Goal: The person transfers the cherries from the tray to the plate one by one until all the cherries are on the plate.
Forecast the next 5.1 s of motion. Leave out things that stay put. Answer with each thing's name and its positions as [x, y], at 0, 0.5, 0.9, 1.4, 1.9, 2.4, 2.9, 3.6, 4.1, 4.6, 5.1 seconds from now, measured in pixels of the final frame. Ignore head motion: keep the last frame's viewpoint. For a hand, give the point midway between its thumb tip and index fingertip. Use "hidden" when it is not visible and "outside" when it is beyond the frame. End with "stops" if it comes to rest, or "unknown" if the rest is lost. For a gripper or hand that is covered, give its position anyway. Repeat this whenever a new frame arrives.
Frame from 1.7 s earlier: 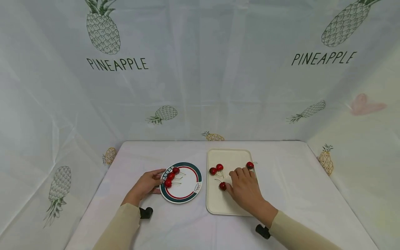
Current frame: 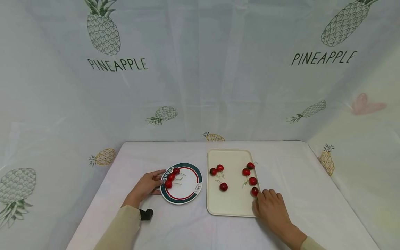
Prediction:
red cherry with stem: [254, 191] [247, 190] [246, 191] [239, 187] [219, 180] [187, 184] [172, 189] stops
right hand: [262, 206] [261, 207] [260, 204] [253, 194] [233, 188] [199, 189] [183, 190] [182, 192] [183, 191] [180, 191] [188, 186]

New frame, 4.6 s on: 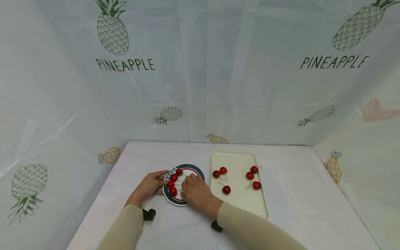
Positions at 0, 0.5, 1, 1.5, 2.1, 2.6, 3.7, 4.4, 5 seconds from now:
red cherry with stem: [216, 174] [216, 174] [216, 174] [216, 174] [216, 174] [216, 175] [213, 171] [194, 172] [188, 170]
right hand: [183, 193] [191, 188] [212, 181] [229, 182] [230, 183] [230, 182] [228, 176] [209, 175] [199, 174]

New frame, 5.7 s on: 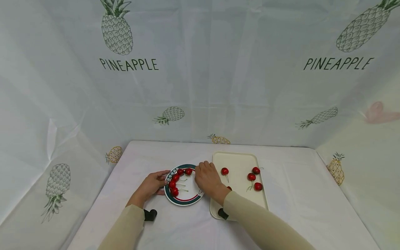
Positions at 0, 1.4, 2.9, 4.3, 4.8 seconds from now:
red cherry with stem: [224, 172] [224, 172] [224, 172] [214, 168] [209, 171]
right hand: [199, 176] [215, 178] [234, 180] [227, 176] [221, 178]

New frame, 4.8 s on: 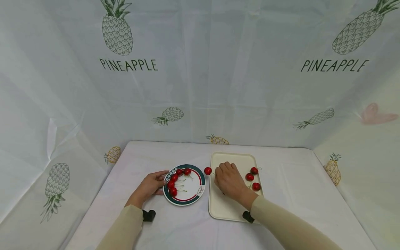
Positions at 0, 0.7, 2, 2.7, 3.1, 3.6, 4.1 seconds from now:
red cherry with stem: [208, 171] [198, 176] [184, 190] [185, 192] [184, 193] [181, 194] [181, 194]
right hand: [220, 178] [210, 183] [196, 194] [198, 194] [196, 194] [194, 196] [201, 192]

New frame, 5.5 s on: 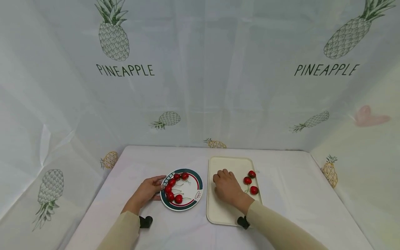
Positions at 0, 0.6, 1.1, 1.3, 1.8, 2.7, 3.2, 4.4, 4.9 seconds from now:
dark red cherry with stem: hidden [226, 194] [226, 194] [227, 194] [225, 191] [217, 187] [212, 183] [178, 183] [178, 187]
right hand: [218, 187] [229, 184] [239, 187] [240, 191] [239, 193] [229, 191] [223, 188] [188, 189] [188, 191]

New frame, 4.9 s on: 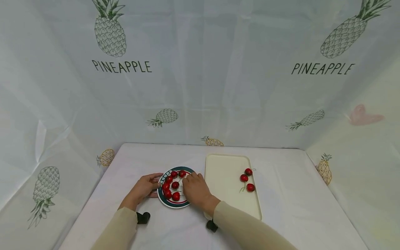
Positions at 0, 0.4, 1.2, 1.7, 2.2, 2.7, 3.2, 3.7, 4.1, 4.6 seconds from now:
right hand: [185, 189] [188, 188] [220, 184] [241, 190] [245, 199] [254, 203] [257, 199] [263, 201] stops

